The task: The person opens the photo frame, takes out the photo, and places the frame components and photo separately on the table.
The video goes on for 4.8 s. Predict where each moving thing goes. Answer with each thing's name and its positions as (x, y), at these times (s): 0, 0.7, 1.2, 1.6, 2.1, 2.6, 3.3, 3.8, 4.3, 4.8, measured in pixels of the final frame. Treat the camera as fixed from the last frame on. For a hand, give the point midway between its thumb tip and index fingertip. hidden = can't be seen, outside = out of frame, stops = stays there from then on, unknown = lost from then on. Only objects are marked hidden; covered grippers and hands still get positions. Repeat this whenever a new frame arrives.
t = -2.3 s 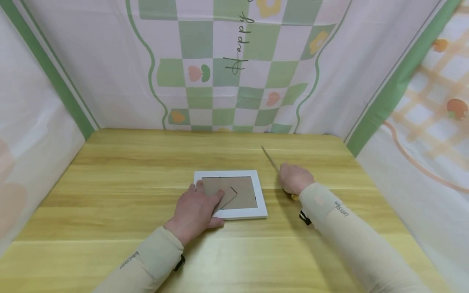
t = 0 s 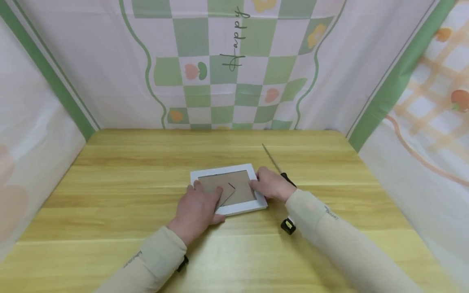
left hand: (233, 204) (234, 211) (239, 218) (232, 210) (224, 197) (224, 200) (226, 207) stops
right hand: (263, 184) (254, 169) (251, 165) (251, 162) (269, 185) (264, 202) (262, 193) (261, 188) (256, 189) (254, 190)

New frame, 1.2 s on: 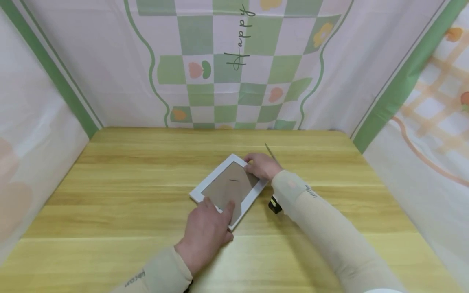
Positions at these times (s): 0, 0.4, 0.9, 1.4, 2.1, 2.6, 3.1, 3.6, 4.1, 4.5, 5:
white picture frame: (230, 189) (231, 190) (234, 191) (235, 191) (232, 189) (233, 188) (233, 188) (233, 186) (231, 183) (229, 180) (223, 182)
brown backing board with stand: (231, 187) (231, 188) (234, 190) (234, 189) (232, 187) (232, 186) (232, 186) (231, 185) (232, 179) (228, 172) (221, 167)
left hand: (241, 218) (234, 211) (226, 197) (226, 200) (228, 207) (231, 207) (232, 209) (232, 208) (247, 205) (248, 198) (245, 193)
right hand: (254, 165) (254, 162) (272, 186) (267, 203) (265, 193) (264, 188) (259, 189) (257, 190) (249, 183) (247, 180) (240, 168)

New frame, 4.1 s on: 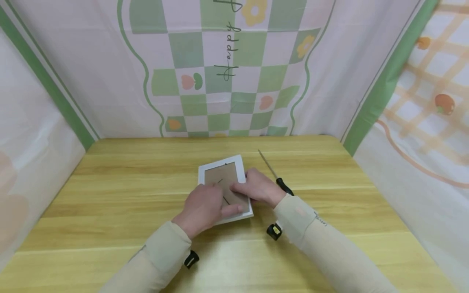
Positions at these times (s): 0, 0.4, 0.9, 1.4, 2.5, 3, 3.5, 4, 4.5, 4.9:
white picture frame: (224, 188) (221, 185) (215, 187) (209, 190) (215, 195) (218, 197) stops
brown backing board with stand: (224, 184) (222, 179) (217, 177) (208, 219) hidden hidden hidden hidden hidden hidden
left hand: (240, 209) (241, 203) (237, 197) (226, 193) (217, 192) (214, 200) (215, 201) (212, 204) stops
right hand: (242, 188) (240, 185) (232, 174) (223, 170) (223, 186) (225, 193) (222, 205) (223, 209) stops

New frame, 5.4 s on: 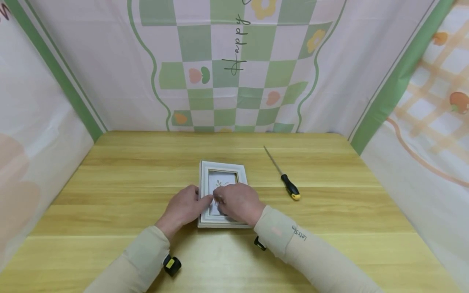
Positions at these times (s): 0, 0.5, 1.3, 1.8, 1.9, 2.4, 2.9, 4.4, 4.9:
white picture frame: (224, 194) (224, 196) (214, 186) (186, 178) (181, 178) (158, 183) (146, 186) (132, 189) (132, 189)
left hand: (215, 199) (215, 195) (202, 185) (175, 182) (170, 181) (146, 182) (134, 185) (118, 189) (128, 172)
right hand: (226, 202) (227, 195) (240, 179) (245, 183) (246, 184) (245, 189) (246, 191) (250, 195) (250, 195)

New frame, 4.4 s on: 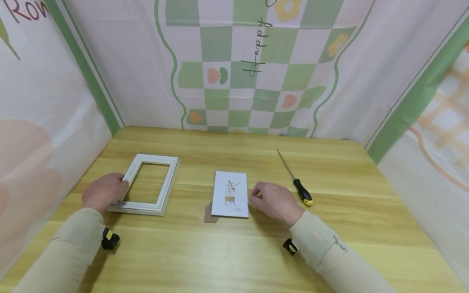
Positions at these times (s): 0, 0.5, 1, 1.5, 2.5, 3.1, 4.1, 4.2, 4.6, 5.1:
clear glass pane: hidden hidden hidden (230, 194) (229, 193) (231, 193) (225, 190) (222, 189) (209, 184) (196, 180)
left hand: (133, 182) (144, 166) (215, 188) (226, 192) (229, 195) (230, 193) (224, 186) (222, 185) (207, 178) (192, 175)

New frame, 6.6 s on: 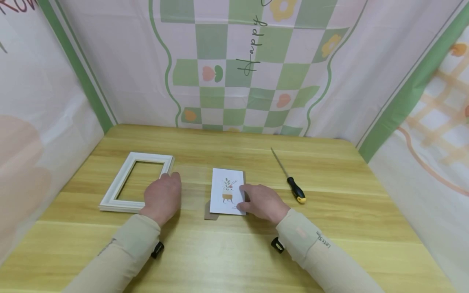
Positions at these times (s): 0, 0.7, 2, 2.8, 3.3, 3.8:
brown backing board with stand: (210, 214) (210, 214) (210, 214) (213, 214) (222, 194) (230, 192)
photo of a potted plant: (228, 191) (228, 191) (228, 191) (231, 192) (240, 188) (256, 189)
left hand: (183, 188) (213, 184) (223, 186) (225, 188) (224, 188) (232, 200)
right hand: (249, 198) (249, 198) (251, 195) (252, 199) (263, 195) (280, 192)

